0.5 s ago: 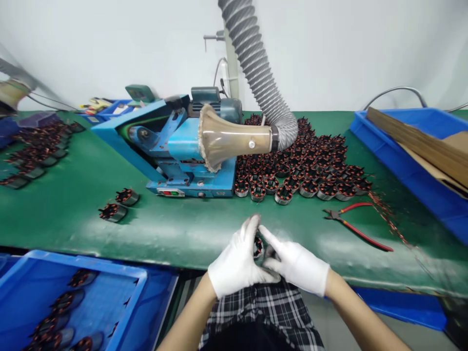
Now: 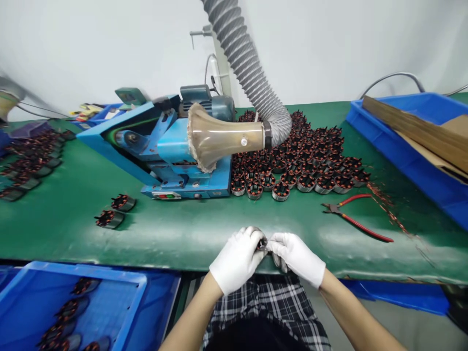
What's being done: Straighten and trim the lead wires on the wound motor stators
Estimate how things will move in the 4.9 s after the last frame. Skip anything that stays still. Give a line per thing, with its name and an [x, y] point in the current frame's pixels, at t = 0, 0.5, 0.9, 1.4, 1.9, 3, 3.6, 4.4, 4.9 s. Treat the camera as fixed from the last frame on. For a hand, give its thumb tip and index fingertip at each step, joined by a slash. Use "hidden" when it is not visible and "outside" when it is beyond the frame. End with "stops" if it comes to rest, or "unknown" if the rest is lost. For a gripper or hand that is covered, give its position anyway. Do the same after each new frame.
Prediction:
copper-wound motor stator: [260, 244] [259, 238] [259, 238] [259, 239] [257, 246] [260, 254] [269, 252] [265, 242] [265, 245]
red-handled cutting pliers: [347, 213] [347, 213] [347, 213] [347, 213] [347, 213] [347, 213] [347, 213] [333, 215] [329, 225]
left hand: [263, 250]/[267, 243] [262, 246]/[268, 245] [262, 248]/[269, 245] [260, 249]/[267, 247] [262, 259]/[257, 229] [267, 266]/[270, 243] [257, 256]/[273, 242] [271, 250]/[275, 244] [273, 244]/[275, 247]
right hand: [265, 241]/[271, 254] [301, 226]/[298, 225] [292, 243]/[286, 231] [272, 246]/[268, 247] [284, 238]/[268, 237] [281, 244]/[278, 252] [275, 236]/[280, 255] [328, 221]/[335, 218] [323, 231]/[331, 221]

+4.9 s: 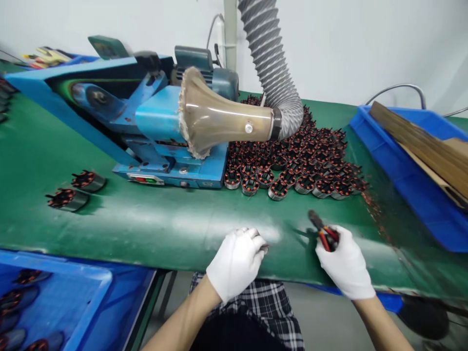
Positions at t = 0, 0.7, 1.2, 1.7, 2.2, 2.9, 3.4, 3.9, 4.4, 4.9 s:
copper-wound motor stator: [256, 249] [255, 248] [235, 226] [233, 202] [261, 191] hidden hidden hidden hidden hidden
copper-wound motor stator: [68, 200] [68, 200] [68, 200] [68, 200] [68, 200] [68, 200] [144, 221] [251, 241] [250, 245] [248, 244]
red-handled cutting pliers: [323, 232] [280, 282] [288, 282] [382, 223] [316, 213] stops
left hand: [264, 248]/[266, 251] [260, 251]/[263, 252] [240, 230]/[243, 224] [229, 221]/[233, 207] [275, 217]/[276, 200] [168, 237]/[158, 217] [144, 229]/[145, 222] [248, 264]/[245, 219] [249, 258]/[253, 230] [245, 252]/[249, 225]
right hand: [316, 237]/[324, 227] [271, 286]/[271, 291] [283, 279]/[272, 273] [368, 212]/[356, 210] [305, 221]/[308, 211] unknown

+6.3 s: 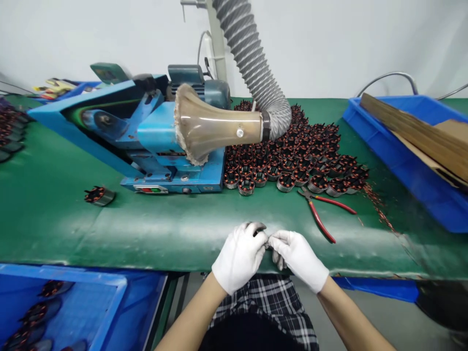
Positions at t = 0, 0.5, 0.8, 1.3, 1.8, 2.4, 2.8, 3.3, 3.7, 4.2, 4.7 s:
copper-wound motor stator: [260, 236] [260, 236] [260, 236] [261, 236] [253, 240] [265, 254] [268, 258] [265, 254] [264, 251] [249, 245] [259, 238]
left hand: [263, 246]/[267, 241] [263, 244]/[268, 242] [263, 244]/[267, 243] [261, 244]/[267, 242] [257, 260]/[255, 227] [254, 255]/[265, 236] [265, 261]/[265, 236] [258, 263]/[262, 240] [251, 256]/[268, 243] [253, 256]/[254, 233] [265, 242]/[269, 243]
right hand: [268, 237]/[274, 249] [278, 242]/[266, 239] [306, 226]/[294, 224] [276, 245]/[269, 245] [275, 240]/[263, 235] [277, 240]/[281, 255] [284, 243]/[286, 261] [282, 244]/[284, 263] [271, 239]/[272, 251] [288, 238]/[279, 245] [308, 207]/[324, 197]

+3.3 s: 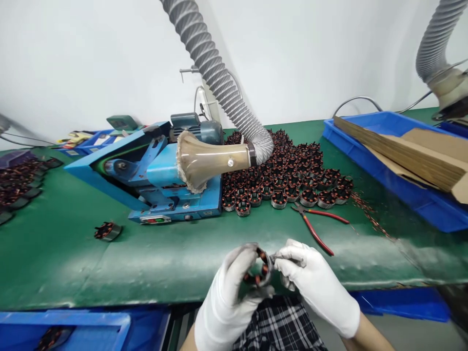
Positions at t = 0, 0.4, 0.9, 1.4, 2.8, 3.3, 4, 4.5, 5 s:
copper-wound motor stator: [257, 268] [259, 267] [250, 265] [258, 258] [255, 269] [238, 247] [272, 203] hidden hidden
copper-wound motor stator: [107, 231] [107, 231] [107, 231] [107, 231] [107, 231] [107, 231] [107, 231] [107, 231] [116, 239]
red-handled cutting pliers: [312, 217] [312, 217] [312, 217] [308, 215] [293, 299] [365, 215] [307, 225] stops
left hand: [257, 282]/[257, 257] [251, 275]/[264, 260] [256, 277]/[254, 252] [264, 261]/[269, 261] [262, 267]/[264, 270] [240, 256]/[243, 247] [299, 224]/[295, 204] [222, 281]/[215, 258] [116, 245]/[113, 243]
right hand: [276, 259]/[280, 278] [268, 256]/[270, 269] [286, 254]/[279, 263] [303, 221]/[316, 210] [283, 298]/[279, 300] [359, 208]/[357, 208] [306, 226]/[314, 221] unknown

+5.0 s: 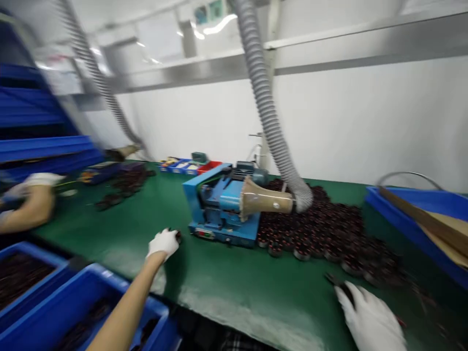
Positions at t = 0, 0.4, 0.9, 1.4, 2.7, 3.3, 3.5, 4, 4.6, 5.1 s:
copper-wound motor stator: [175, 237] [276, 294] [297, 312] [305, 321] [305, 319] [316, 327] [316, 325] [327, 326] [322, 327] [323, 326]
red-handled cutting pliers: [347, 290] [352, 289] [357, 289] stops
left hand: [183, 240]/[181, 238] [271, 304]/[278, 281] [302, 325]/[299, 283] [315, 337]/[308, 296] unknown
right hand: [346, 297]/[340, 288] [345, 285]/[342, 277] [304, 301]/[304, 299] [328, 329]/[326, 309] [326, 335]/[314, 286] [326, 319]/[329, 338] [328, 319]/[334, 342] [361, 320]/[364, 341] [366, 334]/[358, 338] [363, 346]/[346, 318]

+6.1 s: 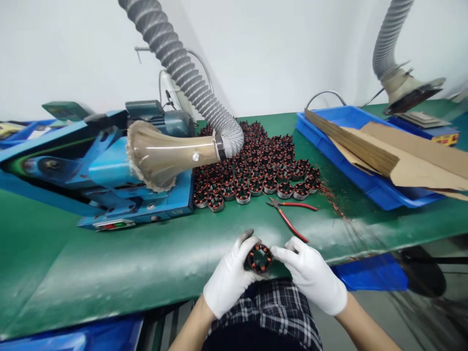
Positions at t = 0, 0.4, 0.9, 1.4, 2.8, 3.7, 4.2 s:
copper-wound motor stator: [259, 258] [260, 277] [257, 262] [245, 257] [245, 252] [240, 252] [213, 244]
red-handled cutting pliers: [287, 210] [287, 210] [287, 210] [287, 210] [293, 219] [275, 276] [319, 213]
left hand: [262, 270]/[260, 240] [255, 276]/[261, 250] [258, 272]/[257, 241] [247, 267]/[251, 242] [249, 251]/[252, 254] [245, 252]/[248, 255] [212, 249]/[217, 244]
right hand: [286, 252]/[270, 249] [274, 258]/[279, 273] [271, 254]/[272, 259] [263, 246]/[262, 255] [284, 227]/[283, 224] [264, 274]/[265, 282] [316, 203]/[312, 205]

